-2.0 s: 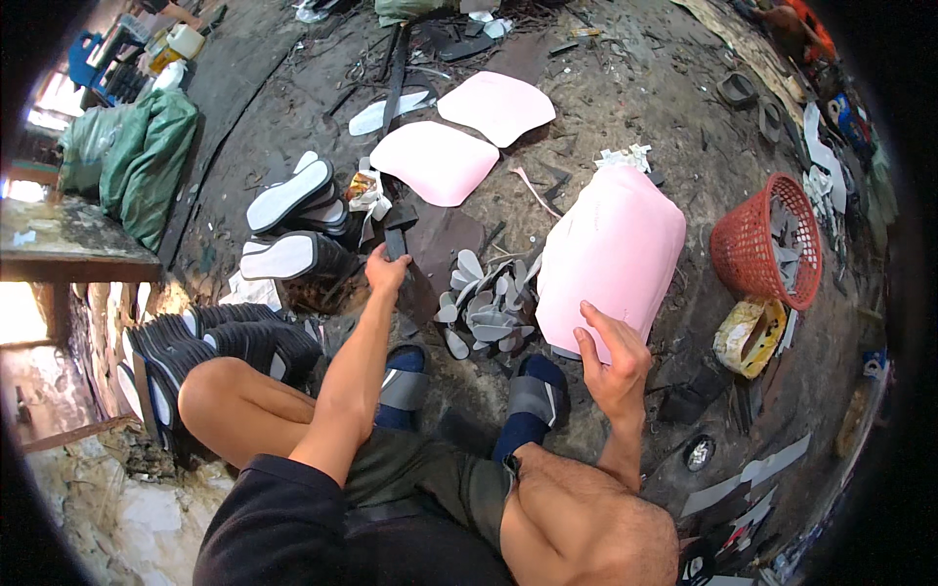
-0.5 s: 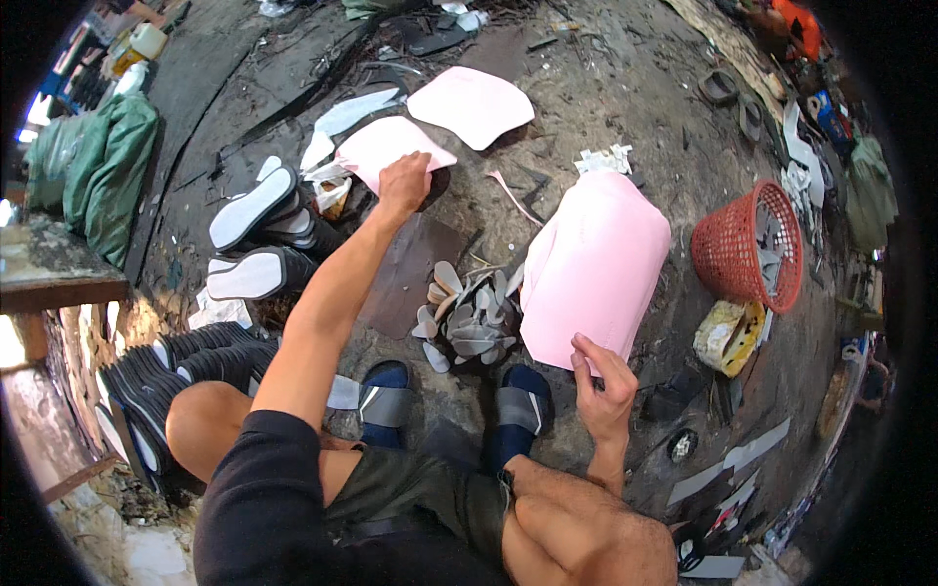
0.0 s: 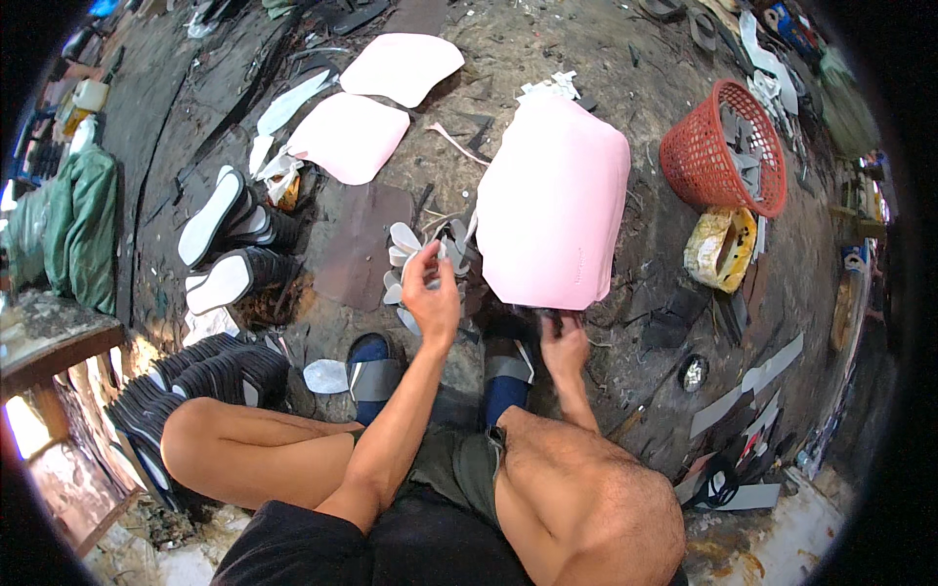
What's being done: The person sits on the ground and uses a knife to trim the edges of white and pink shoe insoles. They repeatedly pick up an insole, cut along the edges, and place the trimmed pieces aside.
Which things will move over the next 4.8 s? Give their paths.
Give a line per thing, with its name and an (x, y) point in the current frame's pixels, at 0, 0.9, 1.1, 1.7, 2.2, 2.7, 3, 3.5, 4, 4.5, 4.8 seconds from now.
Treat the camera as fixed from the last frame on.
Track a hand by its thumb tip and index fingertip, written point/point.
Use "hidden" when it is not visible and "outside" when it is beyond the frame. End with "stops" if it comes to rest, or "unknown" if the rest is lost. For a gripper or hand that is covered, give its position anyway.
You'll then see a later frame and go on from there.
pink sheet: (554, 202) (603, 185) (663, 114) (545, 172) (537, 172) (539, 174) (541, 182) (543, 201) (617, 228) (560, 193) (560, 193)
small gray teardrop pad: (437, 255) (519, 242) (562, 221) hidden hidden hidden hidden hidden hidden hidden hidden
small gray teardrop pad: hidden hidden hidden hidden hidden hidden hidden hidden hidden (450, 209) (379, 198)
small gray teardrop pad: hidden hidden hidden hidden hidden hidden hidden hidden hidden (467, 232) (479, 271)
left hand: (445, 258)/(435, 244) (513, 256)/(508, 235) (556, 245)/(556, 224) (529, 263)/(539, 236) (533, 259)/(540, 242) (503, 215)/(486, 215) (533, 227)/(498, 192) (508, 247)/(497, 223) (420, 108)/(391, 69) (442, 229)/(450, 220) (364, 211)/(365, 201)
right hand: (549, 316)/(559, 306) (651, 223)/(645, 218) (748, 178)/(724, 168) (567, 256)/(564, 234) (564, 251)/(563, 229) (568, 265)/(565, 251) (600, 245)/(597, 228) (589, 253)/(583, 213) (644, 229)/(649, 212) (516, 244)/(532, 201) (466, 283)/(482, 243)

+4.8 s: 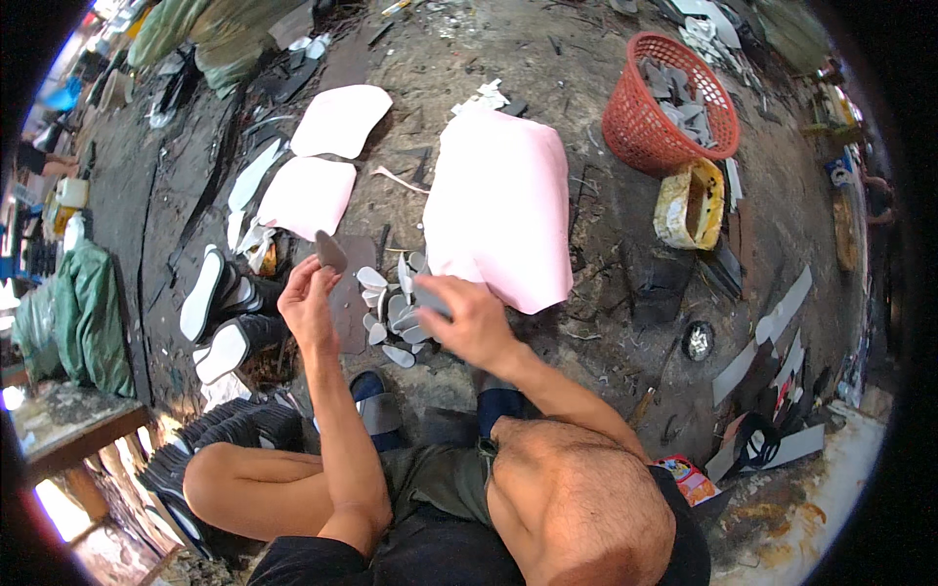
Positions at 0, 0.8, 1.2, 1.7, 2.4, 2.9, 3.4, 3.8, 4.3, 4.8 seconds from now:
pink sheet: (498, 205) (588, 57) (496, 186) (499, 172) (489, 185) (492, 169) (493, 170) (488, 172) (488, 185) (493, 228)
small gray teardrop pad: (331, 252) (502, 229) (506, 240) (511, 253) (507, 251) (504, 250) (504, 245) (499, 256) hidden hidden
left hand: (321, 267)/(320, 257) (492, 256)/(498, 227) (494, 273)/(492, 243) (493, 282)/(502, 254) (479, 288)/(489, 261) (488, 274)/(503, 245) (488, 277)/(503, 248) (486, 279)/(496, 259) (420, 235)/(428, 242) (460, 287)/(427, 262)
right hand: (422, 311)/(426, 271) outside (507, 281)/(499, 260) (538, 210)/(535, 213) (514, 271)/(507, 252) (532, 247)/(528, 229) (534, 247)/(530, 227) (518, 245)/(523, 242) (512, 267)/(508, 250) (536, 269)/(546, 243)

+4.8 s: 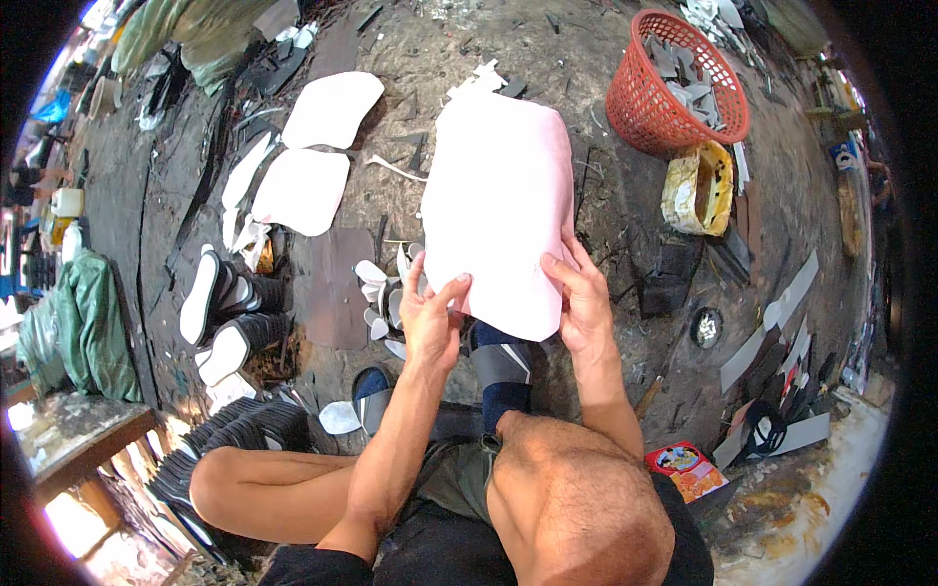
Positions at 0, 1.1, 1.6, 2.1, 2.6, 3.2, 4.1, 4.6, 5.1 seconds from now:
pink sheet: (498, 217) (274, 189) (245, 146) (333, 109) stops
pink sheet: (493, 190) (493, 190) (493, 190) (493, 190) (495, 190) (538, 146) (497, 191) stops
small gray teardrop pad: hidden hidden hidden hidden hidden hidden (471, 304) (494, 286) (503, 334)
left hand: (465, 279)/(430, 253) (289, 215)/(282, 211) (231, 155)/(231, 154) (341, 125)/(349, 128) (334, 151)/(327, 147) (415, 262)/(407, 263) (477, 335)/(455, 300) (443, 327)/(446, 308) (481, 353)/(489, 322)
right hand: (545, 260)/(554, 230) (551, 253)/(553, 224) (525, 271)/(522, 247) (531, 276)/(527, 255) (519, 290)/(513, 271) (531, 233)/(535, 232) (479, 301)/(477, 295) (503, 276)/(505, 263) (501, 336)/(497, 303)

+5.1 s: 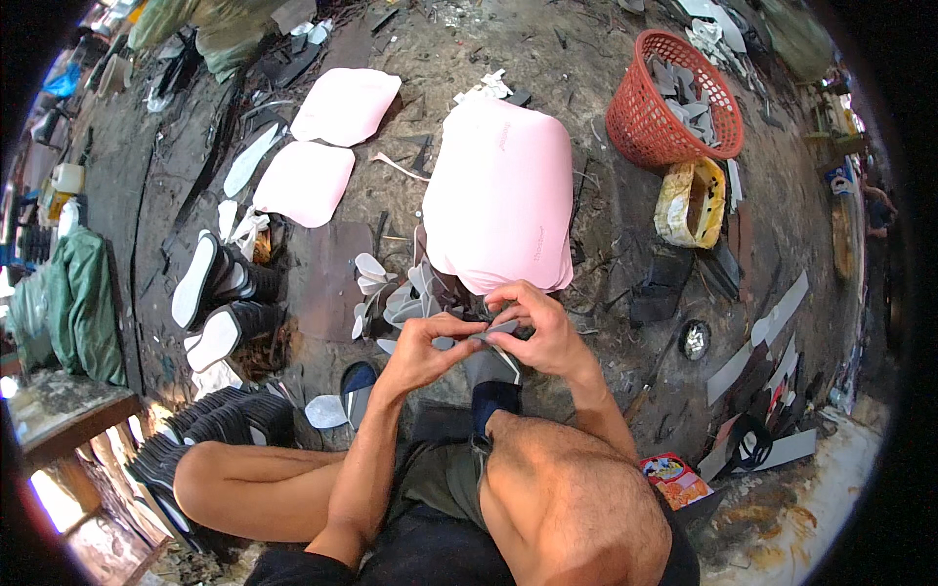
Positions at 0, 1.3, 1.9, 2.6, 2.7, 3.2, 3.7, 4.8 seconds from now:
pink sheet: (500, 193) (475, 178) (474, 175) (477, 185) (476, 185) (481, 218) (487, 213) (544, 64)
left hand: (473, 349)/(482, 319) (485, 283)/(485, 254) (484, 273)/(493, 256) (446, 227)/(435, 224) (454, 221)/(433, 207) (457, 260)/(450, 244) (453, 259)/(450, 242) (492, 261)/(495, 237)
right hand: (493, 333)/(492, 300) (502, 279)/(504, 258) (517, 256)/(514, 238) (511, 273)/(512, 254) (497, 286)/(509, 252) (517, 256)/(509, 240) (525, 265)/(530, 217) (596, 164)/(593, 154)

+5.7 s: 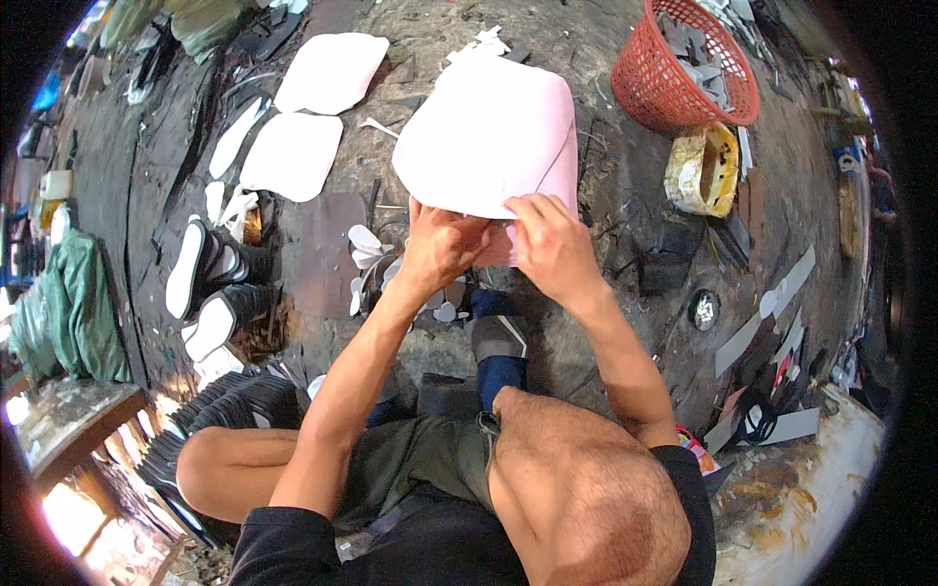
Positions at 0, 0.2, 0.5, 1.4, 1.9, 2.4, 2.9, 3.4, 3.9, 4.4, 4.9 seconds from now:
pink sheet: (482, 139) (487, 132) (483, 149) (493, 146) (493, 146) (493, 146) (493, 146) (506, 127) (493, 145) (488, 129) (489, 130)
small gray teardrop pad: hidden hidden hidden (358, 257) (431, 272) (452, 284) (474, 273) (521, 220) hidden hidden hidden
left hand: (485, 239)/(496, 215) (499, 253)/(507, 229) (486, 242)/(473, 224) (369, 255)/(354, 246) (430, 286)/(420, 272) (446, 301)/(439, 281) (444, 285)/(427, 264) (504, 230)/(500, 218) (493, 238)/(497, 209) (497, 224)/(509, 197) (499, 238)/(503, 212)
right hand: (523, 225)/(517, 207) (524, 199)/(519, 188) (516, 238)/(521, 229) (568, 178)/(633, 145) (443, 280)/(443, 259) (460, 273)/(454, 262) (491, 261)/(489, 248) (568, 161)/(570, 157) (523, 231)/(523, 209) (540, 208)/(538, 193) (530, 200)/(524, 191)

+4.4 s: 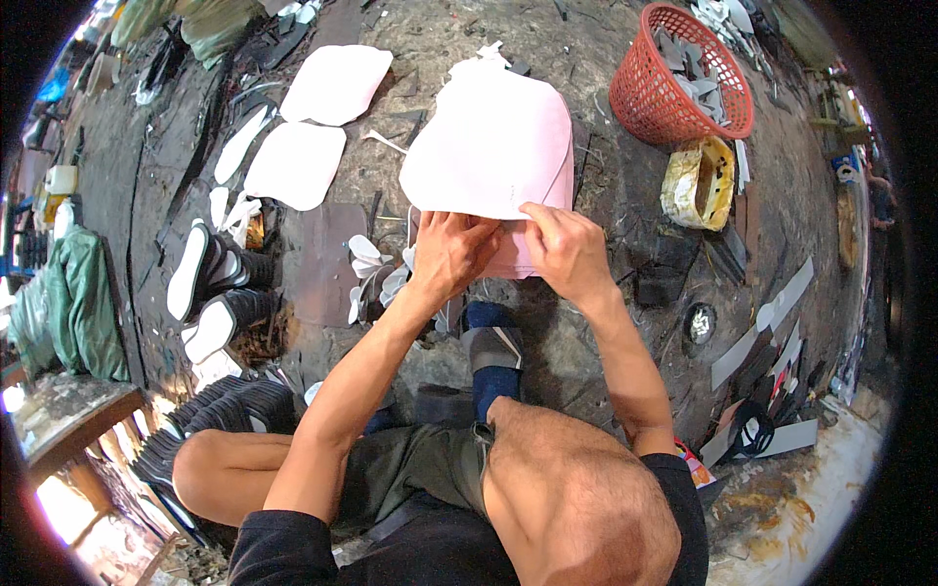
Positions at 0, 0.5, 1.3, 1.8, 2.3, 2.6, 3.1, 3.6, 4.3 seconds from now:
pink sheet: (484, 145) (486, 146) (492, 178) (485, 202) (496, 238) (497, 238) (438, 221) (290, 171) (292, 169)
left hand: (493, 238)/(505, 211) (494, 251)/(499, 226) (444, 230)/(421, 210) (412, 276)/(428, 249) (457, 306)/(438, 279) (451, 301)/(432, 273) (417, 256)/(405, 204) (298, 202)/(275, 204) (399, 252)/(386, 215)
right hand: (534, 222)/(532, 207) (525, 214)/(519, 206) (550, 220)/(567, 193) (548, 245)/(530, 228) (534, 285)/(552, 248) (535, 283)/(552, 248) (561, 256)/(584, 213) (500, 270)/(496, 243) (461, 202)/(456, 183)

